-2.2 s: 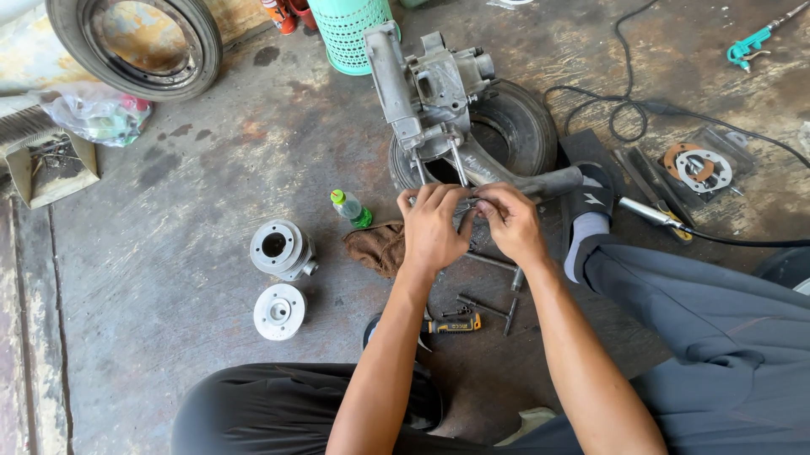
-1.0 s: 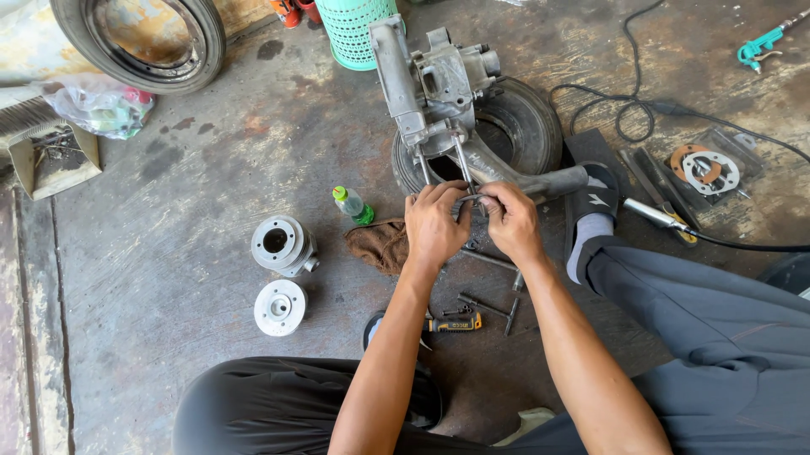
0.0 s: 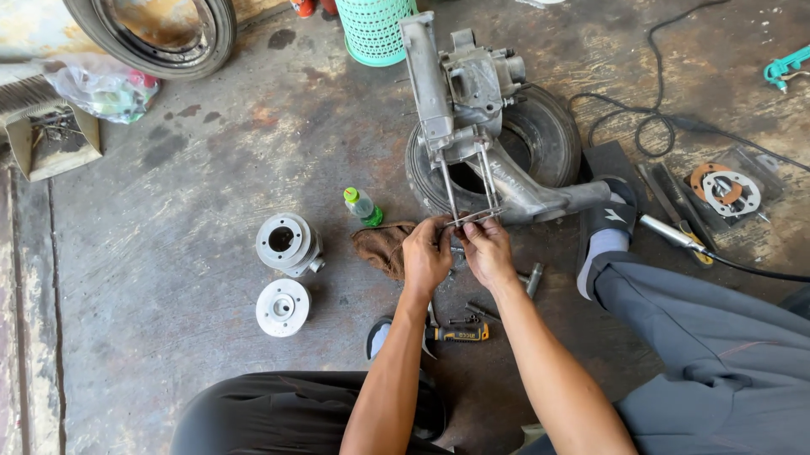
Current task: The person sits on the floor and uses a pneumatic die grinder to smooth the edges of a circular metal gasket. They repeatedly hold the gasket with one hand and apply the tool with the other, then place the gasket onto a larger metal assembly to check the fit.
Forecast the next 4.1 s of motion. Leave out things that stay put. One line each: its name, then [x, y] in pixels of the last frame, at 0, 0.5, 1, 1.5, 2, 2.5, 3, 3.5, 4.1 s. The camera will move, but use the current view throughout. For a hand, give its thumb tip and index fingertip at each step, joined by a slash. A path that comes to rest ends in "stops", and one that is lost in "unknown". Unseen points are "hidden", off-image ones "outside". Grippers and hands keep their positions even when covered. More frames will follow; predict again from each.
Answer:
right hand: [467, 224]/[468, 216] [466, 226]/[466, 217] [468, 225]/[467, 221] [468, 227]/[468, 221] [465, 228]/[467, 222] [468, 227]/[468, 219] [510, 225]/[525, 222] [468, 223]/[466, 215] [464, 217]/[466, 221]

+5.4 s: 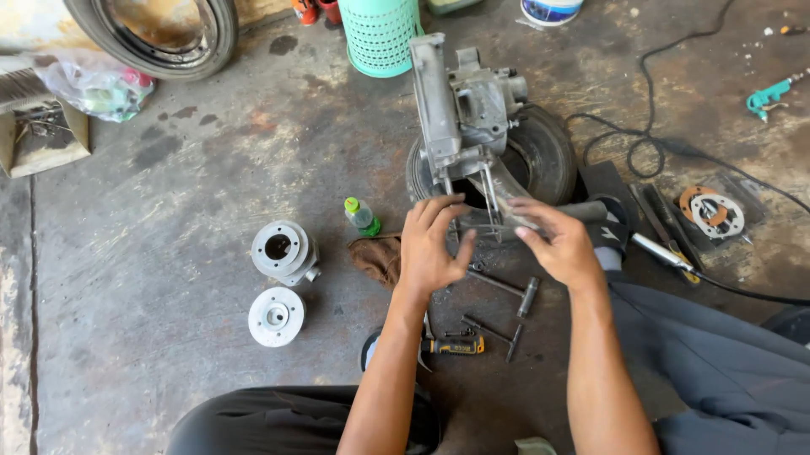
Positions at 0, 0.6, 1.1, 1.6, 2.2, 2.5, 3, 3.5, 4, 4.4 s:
left hand: [473, 229]/[470, 210] [494, 221]/[493, 215] [493, 218]/[492, 213] [492, 226]/[490, 217] [495, 217]/[494, 204] [498, 217]/[495, 214] [498, 215]/[495, 216] [502, 225]/[499, 219] [454, 254]/[444, 240] [483, 235]/[479, 226]
right hand: [515, 227]/[511, 210] [505, 217]/[501, 217] [506, 213]/[504, 214] [504, 218]/[504, 217] [507, 220]/[507, 203] [500, 217]/[501, 210] [503, 219]/[502, 214] [503, 226]/[503, 221] [500, 236]/[496, 224] [497, 231]/[497, 227]

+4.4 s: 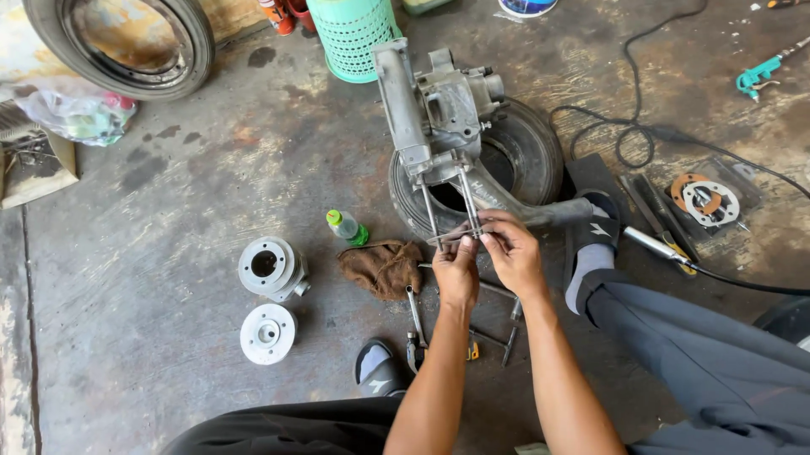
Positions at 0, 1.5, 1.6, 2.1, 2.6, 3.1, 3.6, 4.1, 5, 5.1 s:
left hand: [470, 237]/[465, 228] [432, 244]/[428, 231] [437, 249]/[435, 236] [445, 245]/[445, 242] [447, 246]/[449, 246] [442, 255]/[439, 245] [437, 253]/[434, 252] [441, 243]/[440, 246] stops
right hand: [482, 233]/[481, 229] [449, 233]/[453, 233] [440, 234]/[451, 230] [446, 237]/[460, 236] [449, 235]/[458, 240] [479, 210]/[476, 202] [448, 252]/[451, 243] [452, 248]/[453, 240] stops

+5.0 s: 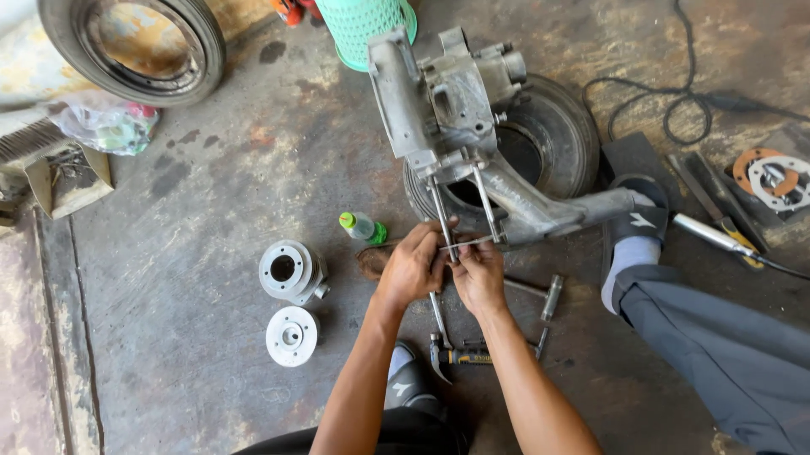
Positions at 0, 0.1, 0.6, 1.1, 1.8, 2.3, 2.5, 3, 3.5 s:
left hand: [451, 250]/[444, 249] [450, 253]/[441, 250] [449, 255]/[443, 236] [481, 237]/[479, 234] [456, 240]/[452, 214] [445, 250]/[442, 249] [445, 249]/[441, 252] [445, 253]/[439, 256] [442, 248]/[435, 248]
right hand: [464, 244]/[464, 238] [463, 247]/[464, 240] [514, 244]/[515, 238] [490, 233]/[487, 224] [501, 231]/[495, 215] [496, 228]/[490, 222] [495, 229]/[490, 224] [498, 233]/[493, 226] [457, 261]/[451, 259]

